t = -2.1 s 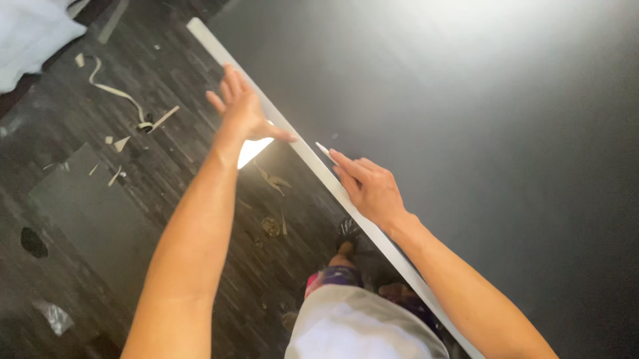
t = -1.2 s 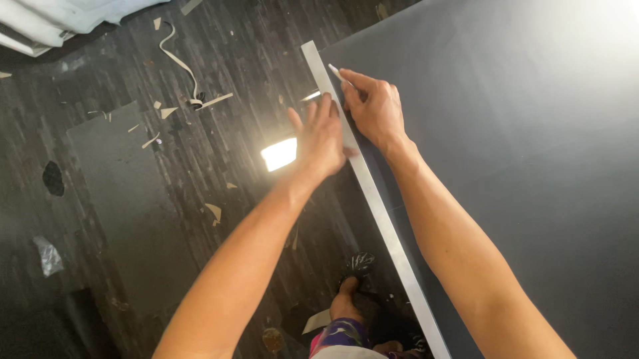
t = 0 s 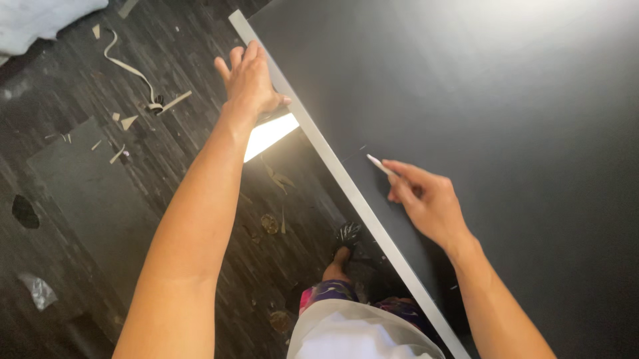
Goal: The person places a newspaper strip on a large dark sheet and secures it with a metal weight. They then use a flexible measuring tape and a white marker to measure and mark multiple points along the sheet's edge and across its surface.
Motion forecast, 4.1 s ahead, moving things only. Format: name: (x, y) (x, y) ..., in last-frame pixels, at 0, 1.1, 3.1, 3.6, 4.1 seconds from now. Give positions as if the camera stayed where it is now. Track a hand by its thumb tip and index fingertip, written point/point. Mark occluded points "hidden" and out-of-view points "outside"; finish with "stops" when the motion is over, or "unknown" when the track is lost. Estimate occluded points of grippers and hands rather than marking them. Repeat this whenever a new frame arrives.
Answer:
long silver metal ruler: (351, 191) (394, 238) outside outside outside
white marker pen: (380, 166) (363, 176) outside outside outside
left hand: (287, 105)/(262, 61) (416, 269)/(369, 201) (542, 332)/(544, 309) unknown
right hand: (392, 182)/(383, 163) (376, 191)/(365, 174) outside outside outside

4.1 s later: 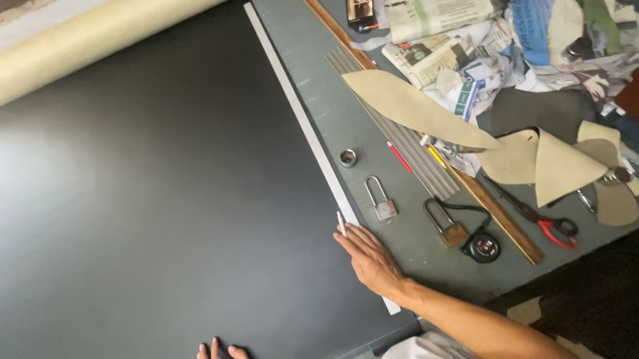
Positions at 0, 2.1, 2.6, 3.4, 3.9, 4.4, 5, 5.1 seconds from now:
white marker pen: (341, 224) (466, 50) (501, 37) (413, 251) (419, 316) (413, 292) (401, 299) (396, 296)
newspaper strip: (431, 60) (426, 63) (447, 32) (341, 245) (356, 315) (337, 309) (288, 323) (291, 323)
right hand: (357, 255)/(339, 233) (449, 53)/(460, 42) (479, 31)/(480, 23) (391, 261)/(388, 261) (398, 331)/(385, 328) (395, 299)/(385, 293) (378, 307)/(365, 293) (374, 307)/(361, 286)

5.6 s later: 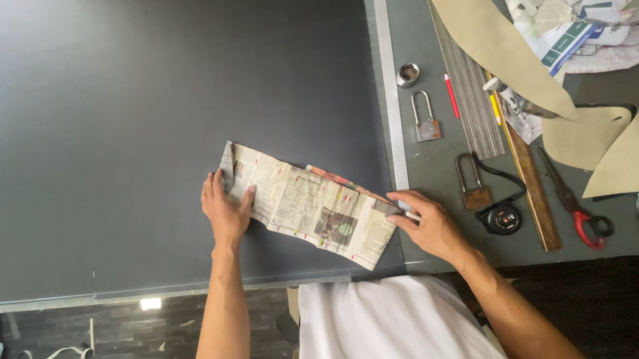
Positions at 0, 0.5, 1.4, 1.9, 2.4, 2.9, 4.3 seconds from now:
white marker pen: (412, 216) (404, 224) (364, 216) (343, 190) (361, 192) (363, 201) (379, 229)
newspaper strip: (305, 204) (306, 205) (163, 46) (228, 110) (239, 119) (243, 125) (276, 116)
left hand: (252, 189)/(218, 171) (235, 176)/(222, 160) (139, 161)/(144, 149) (297, 187)/(313, 191) (356, 245)/(363, 234) (262, 160)/(267, 152) (276, 102)/(260, 79)
right hand: (391, 220)/(390, 195) (388, 232)/(386, 209) (347, 212)/(350, 197) (325, 183)/(329, 173) (341, 191)/(339, 181) (341, 200)/(340, 190) (359, 228)/(358, 219)

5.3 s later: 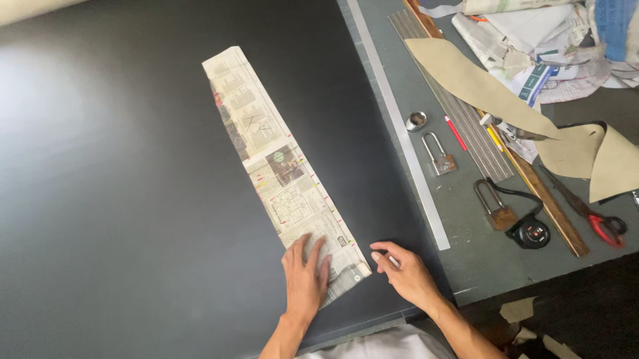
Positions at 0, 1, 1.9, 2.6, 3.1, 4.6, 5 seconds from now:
white marker pen: (392, 260) (418, 141) (349, 248) (367, 285) (358, 274) (359, 298) (358, 299)
newspaper strip: (278, 165) (269, 162) (265, 160) (268, 160) (271, 157) (262, 167) (254, 161)
round metal socket weight: (416, 122) (408, 127) (319, 264) (350, 287) (343, 279) (335, 307) (340, 306)
left hand: (328, 259)/(322, 237) (328, 301)/(302, 225) (327, 302)/(301, 226) (333, 294)/(301, 223) (332, 298)/(304, 222) (309, 231)/(290, 204) (279, 193)/(270, 174)
right hand: (375, 257)/(372, 248) (401, 141)/(417, 113) (337, 260)/(325, 238) (350, 291)/(345, 261) (345, 283)/(337, 256) (344, 315)/(333, 287) (346, 320)/(334, 290)

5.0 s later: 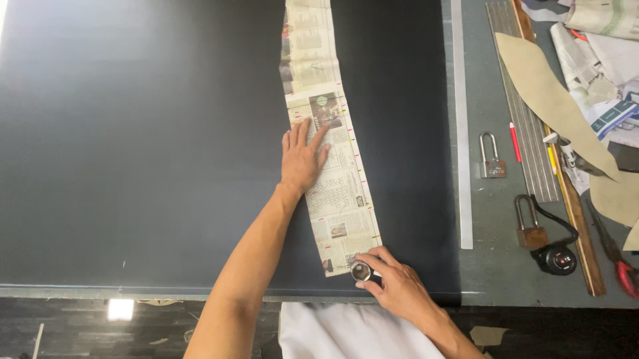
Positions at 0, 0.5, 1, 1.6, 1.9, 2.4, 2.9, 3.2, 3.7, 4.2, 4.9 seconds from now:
white marker pen: (376, 273) (376, 274) (378, 272) (382, 270) (382, 268) (382, 269) (419, 253) (409, 254) (419, 251) (568, 216) (578, 263)
left hand: (328, 149)/(325, 127) (328, 149)/(323, 119) (329, 146)/(324, 116) (330, 145)/(325, 115) (331, 143)/(325, 115) (331, 143)/(325, 115) (326, 147)/(320, 118) (327, 145)/(321, 117) (329, 142)/(323, 112) (336, 137)/(331, 105) (332, 136)/(326, 105)
right hand: (359, 288)/(355, 257) (359, 290)/(356, 259) (361, 289)/(357, 257) (368, 287)/(361, 253) (367, 284)/(363, 253) (367, 288)/(361, 255) (397, 256)/(400, 232) (389, 257)/(391, 240) (399, 255)/(399, 230) (547, 207)/(560, 196) (538, 251)/(580, 246)

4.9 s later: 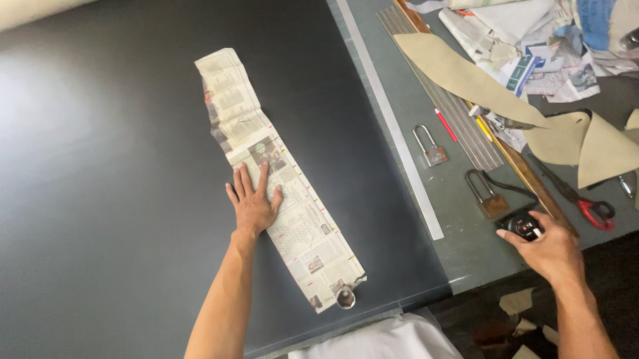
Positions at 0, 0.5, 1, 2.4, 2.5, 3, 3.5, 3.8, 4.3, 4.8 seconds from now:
white marker pen: (537, 232) (439, 254) hidden (381, 235) (378, 233) (403, 231) (415, 235) (410, 236) stops
black tape measure: (523, 226) (428, 228) (264, 304) (214, 341) (215, 341) (217, 334) (219, 331) (218, 331) (219, 323) (219, 323)
left hand: (280, 189)/(264, 163) (268, 179)/(258, 161) (259, 307)/(259, 282) (221, 333)/(219, 323) (220, 332)/(219, 327) (220, 325)/(220, 324) (223, 321)/(221, 319) (222, 321)/(220, 319) (224, 315)/(222, 313) (224, 316)/(225, 315)
right hand: (500, 233)/(534, 216) (439, 225)/(420, 232) (269, 299)/(272, 315) (356, 228)/(356, 223) (353, 230)/(353, 225) (400, 216)/(399, 205) (408, 229)/(414, 220) (404, 231)/(406, 223) stops

